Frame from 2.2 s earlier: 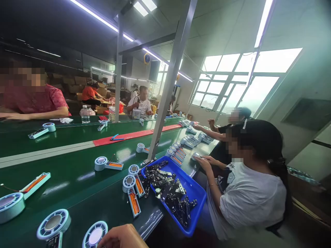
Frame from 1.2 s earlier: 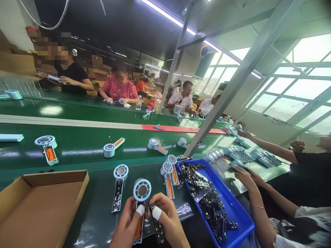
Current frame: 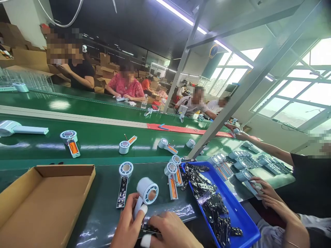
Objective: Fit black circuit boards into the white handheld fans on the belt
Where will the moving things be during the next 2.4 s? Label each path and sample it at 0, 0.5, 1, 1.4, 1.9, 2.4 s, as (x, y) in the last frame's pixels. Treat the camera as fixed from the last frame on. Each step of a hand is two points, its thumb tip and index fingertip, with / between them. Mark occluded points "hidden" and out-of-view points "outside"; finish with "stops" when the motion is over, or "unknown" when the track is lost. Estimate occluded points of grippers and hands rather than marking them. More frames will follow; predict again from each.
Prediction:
black circuit board: (150, 229) (155, 226) (154, 222) (152, 215) (146, 216) (149, 212)
right hand: (149, 231)/(150, 235) (154, 211)/(153, 235) (154, 219)/(149, 217) (155, 226)/(155, 205) (149, 236)/(148, 205) (143, 238)/(153, 197)

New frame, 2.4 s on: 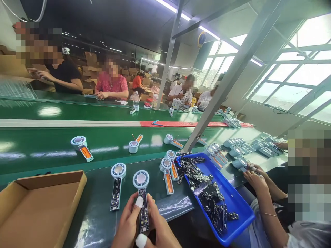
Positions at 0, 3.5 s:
white handheld fan: (142, 196) (147, 185)
black circuit board: (144, 211) (148, 196)
left hand: (142, 198)/(141, 191) (119, 205)/(116, 193)
right hand: (140, 237)/(148, 196) (141, 209)/(145, 190)

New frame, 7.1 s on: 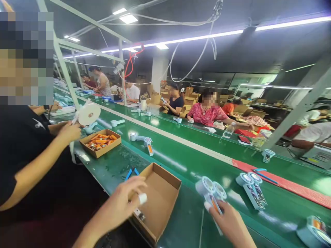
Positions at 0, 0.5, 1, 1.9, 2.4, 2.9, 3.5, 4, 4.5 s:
white handheld fan: (220, 200) (233, 224) outside outside stops
white handheld fan: (209, 198) (220, 218) outside outside outside outside outside stops
black circuit board: (140, 215) (137, 215) (160, 190) (190, 244) (186, 243) (184, 244) outside outside outside
left hand: (143, 199)/(147, 194) (145, 213)/(142, 209) (169, 192)/(165, 194) (205, 247)/(200, 243) outside outside/(195, 247) outside/(191, 246) outside outside

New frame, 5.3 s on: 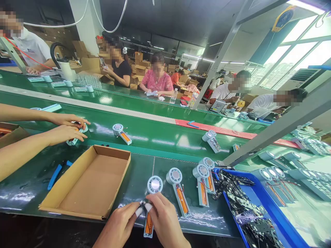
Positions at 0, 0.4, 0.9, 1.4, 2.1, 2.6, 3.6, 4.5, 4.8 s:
black circuit board: (142, 205) (141, 204) (136, 206) (140, 204) (139, 207) stops
left hand: (139, 210)/(144, 214) (137, 209)/(144, 206) (136, 210)/(140, 201) (143, 209)/(146, 208) (140, 208)/(142, 199) (140, 209)/(146, 202) (135, 213)/(144, 198) (137, 211)/(142, 201) (138, 213)/(144, 202)
right hand: (152, 203)/(145, 204) (154, 209)/(148, 200) (153, 211)/(147, 212) (152, 208)/(145, 207) (153, 202)/(148, 205) (152, 202)/(147, 199) (151, 203)/(146, 204) (151, 203)/(147, 207) (151, 202)/(146, 208)

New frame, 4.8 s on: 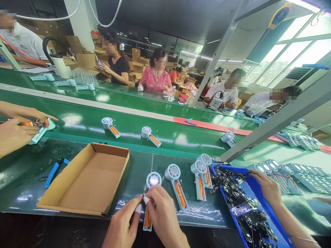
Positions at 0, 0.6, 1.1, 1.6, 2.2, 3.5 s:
black circuit board: (138, 205) (139, 202) (163, 216) (165, 210) (158, 202) (156, 208)
left hand: (137, 208)/(143, 197) (140, 204)/(147, 196) (152, 204)/(154, 197) (152, 197)/(153, 187) (148, 192)/(147, 188) (152, 193)/(150, 188)
right hand: (150, 198)/(145, 203) (147, 196)/(143, 198) (154, 200)/(152, 198) (159, 198)/(159, 191) (164, 205)/(160, 207) (158, 206)/(153, 210)

